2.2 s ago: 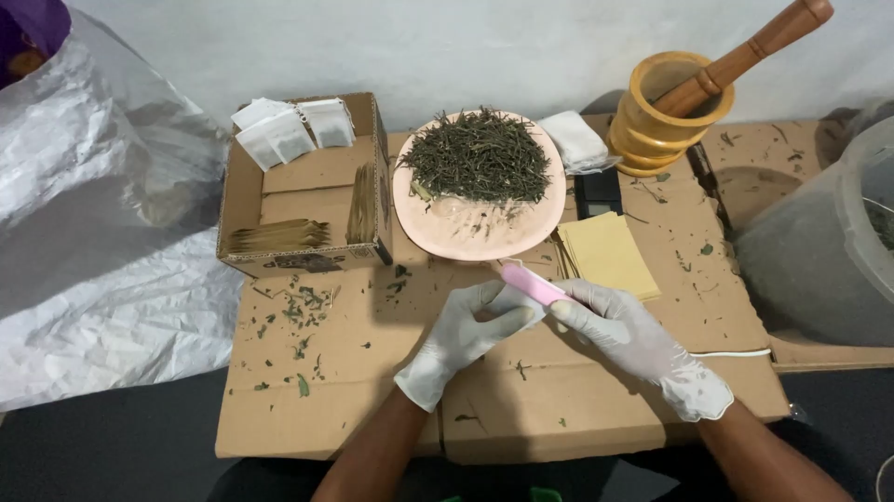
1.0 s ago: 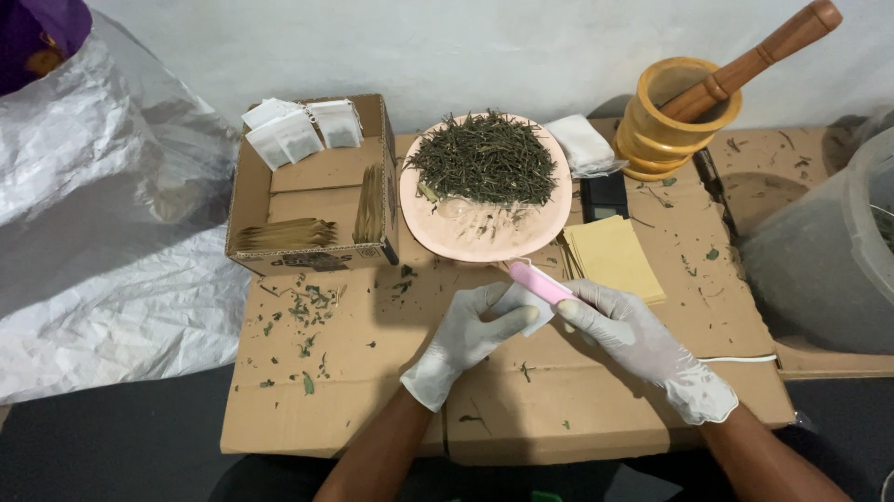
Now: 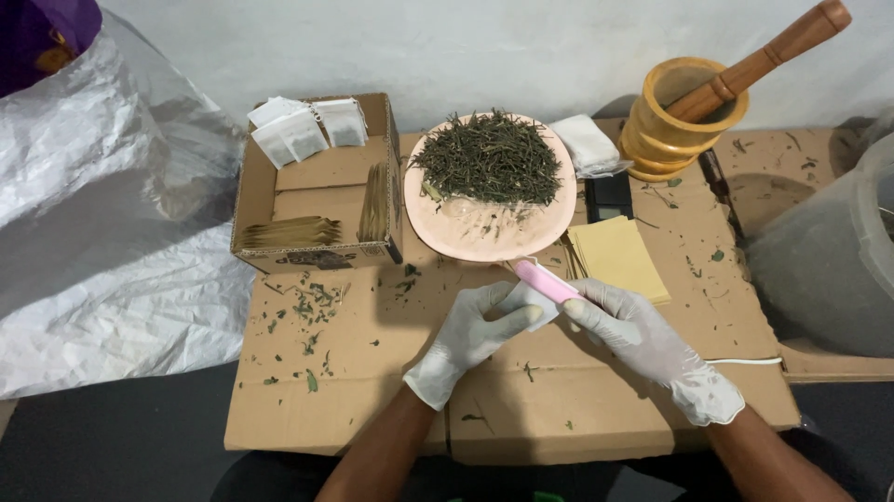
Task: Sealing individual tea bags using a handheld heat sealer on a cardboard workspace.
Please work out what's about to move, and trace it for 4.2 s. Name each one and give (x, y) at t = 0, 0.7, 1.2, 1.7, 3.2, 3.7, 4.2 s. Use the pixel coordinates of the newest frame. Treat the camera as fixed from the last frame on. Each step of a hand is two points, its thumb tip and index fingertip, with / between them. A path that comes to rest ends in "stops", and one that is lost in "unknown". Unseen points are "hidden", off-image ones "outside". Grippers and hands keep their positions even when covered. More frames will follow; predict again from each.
left hand: (545, 311)/(525, 322) (537, 312)/(520, 323) (537, 311)/(521, 325) (559, 303)/(554, 317) (550, 314)/(545, 308) (567, 305)/(559, 304) (558, 311)/(554, 308)
right hand: (561, 303)/(547, 305) (560, 299)/(548, 302) (558, 301)/(547, 285) (560, 308)/(551, 289) (565, 316)/(560, 286) stops

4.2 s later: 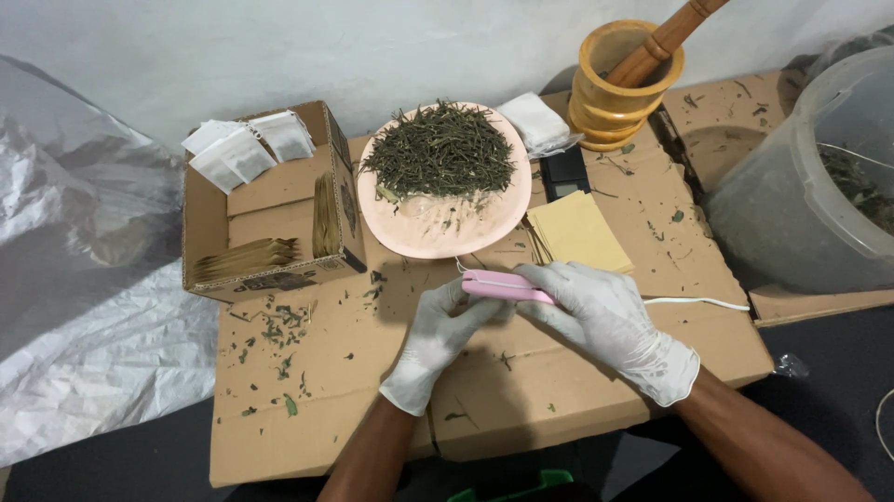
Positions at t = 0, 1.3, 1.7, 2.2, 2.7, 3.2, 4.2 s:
pink handheld heat sealer: (518, 289) (525, 283) (524, 281) (523, 283) (524, 284) (524, 283) (535, 271)
white tea bag: hidden (498, 296) (497, 296) (497, 297) (498, 298) (498, 298) (485, 282)
left hand: (517, 300)/(514, 298) (500, 295)/(503, 297) (501, 296)/(504, 297) (503, 300)/(504, 298) (499, 298)/(501, 300) (502, 297)/(504, 297) (491, 288)/(488, 295)
right hand: (526, 304)/(519, 275) (527, 297)/(517, 294) (526, 300)/(514, 294) (521, 303)/(512, 298) (521, 306)/(511, 299) (521, 303)/(512, 298) (525, 285)/(510, 262)

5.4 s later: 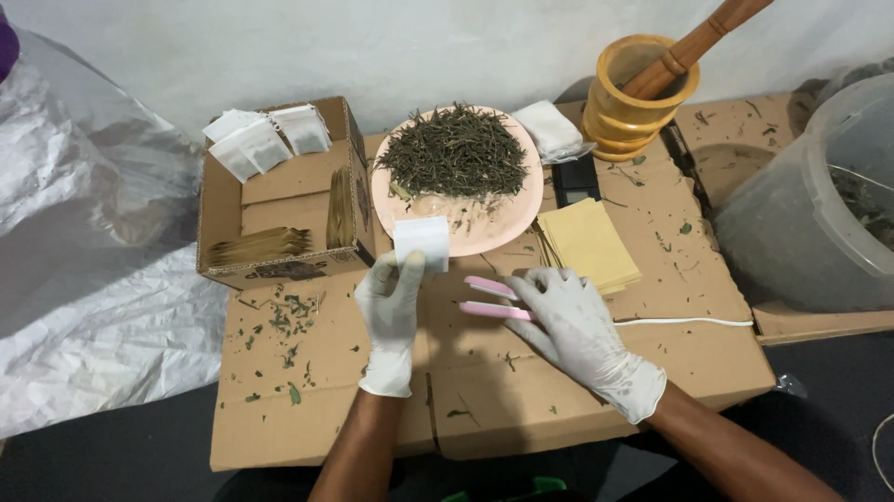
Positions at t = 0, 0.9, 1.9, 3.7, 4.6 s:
white tea bag: (422, 244) (425, 245) (427, 246) (432, 247) (478, 271)
kraft paper envelope: (590, 243) (590, 243) (590, 243) (584, 232) (539, 260)
left hand: (425, 251)/(421, 260) (428, 252)/(425, 259) (427, 251)/(425, 259) (429, 257)/(433, 268) (474, 283)/(473, 276)
right hand: (514, 324)/(512, 292) (511, 326)/(510, 290) (508, 330)/(506, 271) (636, 259)/(601, 232) (564, 243)/(549, 181)

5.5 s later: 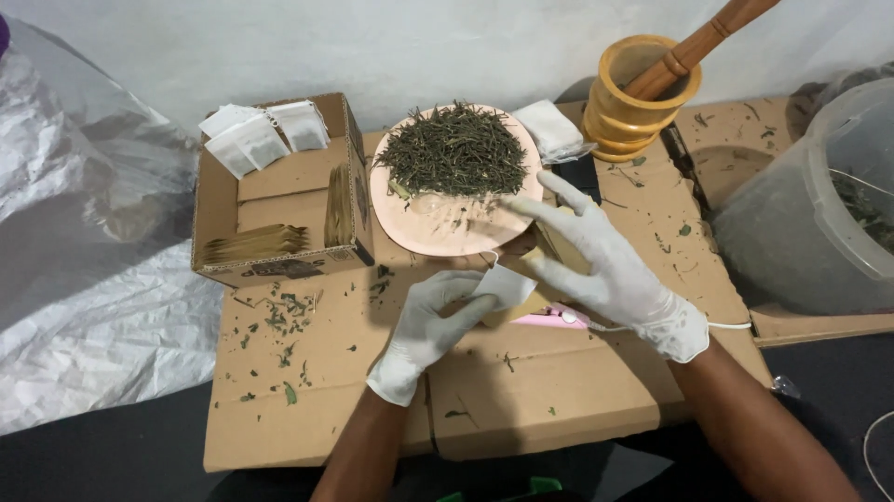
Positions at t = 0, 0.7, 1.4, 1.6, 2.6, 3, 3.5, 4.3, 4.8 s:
white tea bag: (503, 290) (500, 286) (537, 264) (560, 257) (529, 257) (554, 293) (541, 325) (548, 341) (552, 351)
kraft paper envelope: (511, 283) (503, 289) (473, 265) (470, 272) (484, 269) (493, 275) (489, 301) (498, 324) (507, 336)
left hand: (496, 300)/(495, 293) (495, 297)/(496, 286) (448, 265)/(453, 260) (413, 254)/(435, 260) (413, 245)/(460, 242) (466, 281)/(461, 268) (512, 294)/(493, 295) (495, 294)/(485, 304) (506, 310)/(493, 321)
right hand: (522, 266)/(508, 201) (504, 280)/(489, 223) (553, 255)/(540, 237) (589, 239)/(569, 236) (536, 263)/(530, 253) (536, 270)/(541, 271) (510, 302)/(525, 296) (507, 308)/(516, 301) (512, 325)/(528, 318)

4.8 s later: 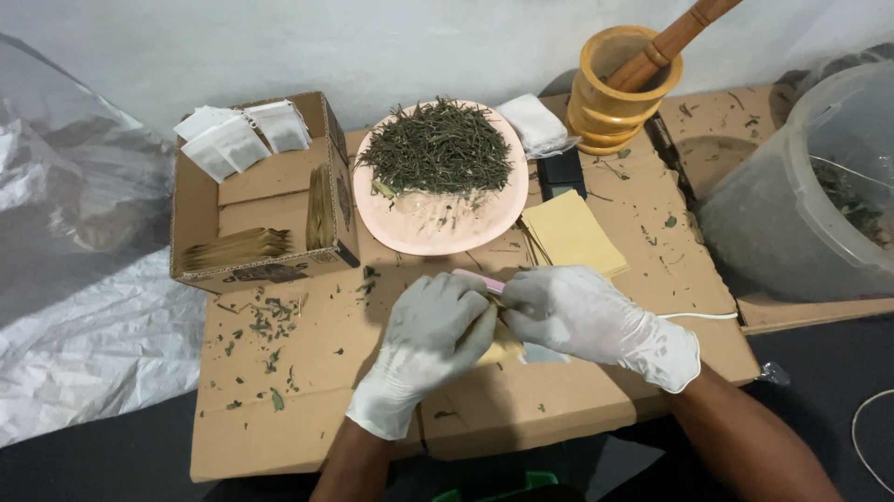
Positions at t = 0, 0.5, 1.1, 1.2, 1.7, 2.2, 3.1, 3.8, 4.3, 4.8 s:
white tea bag: (542, 349) (530, 357) (535, 349) (531, 353) (534, 352) (545, 340) (535, 273) (517, 263) (510, 259) (497, 267)
kraft paper envelope: (496, 335) (493, 339) (494, 328) (493, 328) (497, 330) (502, 324) (489, 300) (486, 296) (478, 288) (476, 288)
left hand: (493, 309)/(481, 321) (516, 339)/(495, 322) (514, 369)/(522, 276) (513, 369)/(521, 278) (518, 368)/(524, 279) (521, 363)/(522, 274) (528, 341)/(487, 257) (528, 334)/(476, 250) (514, 316)/(465, 241) (503, 311)/(463, 238)
right hand: (501, 324)/(517, 316) (504, 339)/(518, 329) (511, 324)/(532, 320) (505, 327)/(528, 325) (509, 328)/(530, 324) (509, 310)/(525, 307) (541, 271)/(524, 250) (511, 272)/(501, 239) (525, 250)/(517, 206) (508, 280)/(500, 264)

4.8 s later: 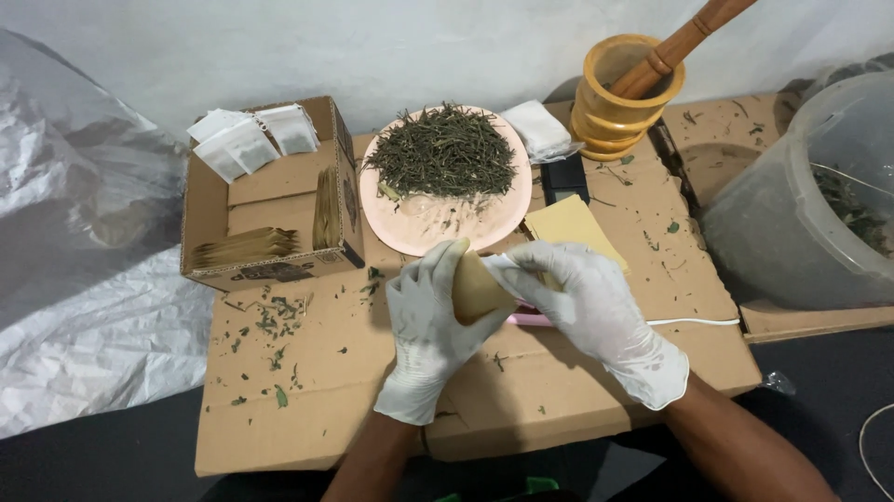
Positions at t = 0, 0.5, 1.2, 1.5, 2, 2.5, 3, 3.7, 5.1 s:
white tea bag: (499, 268) (497, 280) (531, 252) (540, 250) hidden hidden hidden hidden hidden
kraft paper envelope: (478, 289) (476, 291) (480, 274) (482, 276) (476, 294) (489, 313) (487, 298) (445, 265) (486, 292)
left hand: (505, 312)/(465, 239) (502, 312)/(468, 246) (470, 303)/(404, 248) (436, 274)/(456, 291) (456, 287)/(478, 307) (485, 320)/(502, 319) (475, 298)/(502, 300) (402, 280)/(461, 246) (501, 294)/(487, 305)
right hand: (509, 281)/(502, 266) (503, 294)/(492, 284) (521, 272)/(516, 274) (527, 275)/(542, 299) (515, 307)/(480, 306) (500, 319)/(465, 322) (507, 312)/(467, 304) (504, 303)/(496, 281) (491, 310)/(500, 320)

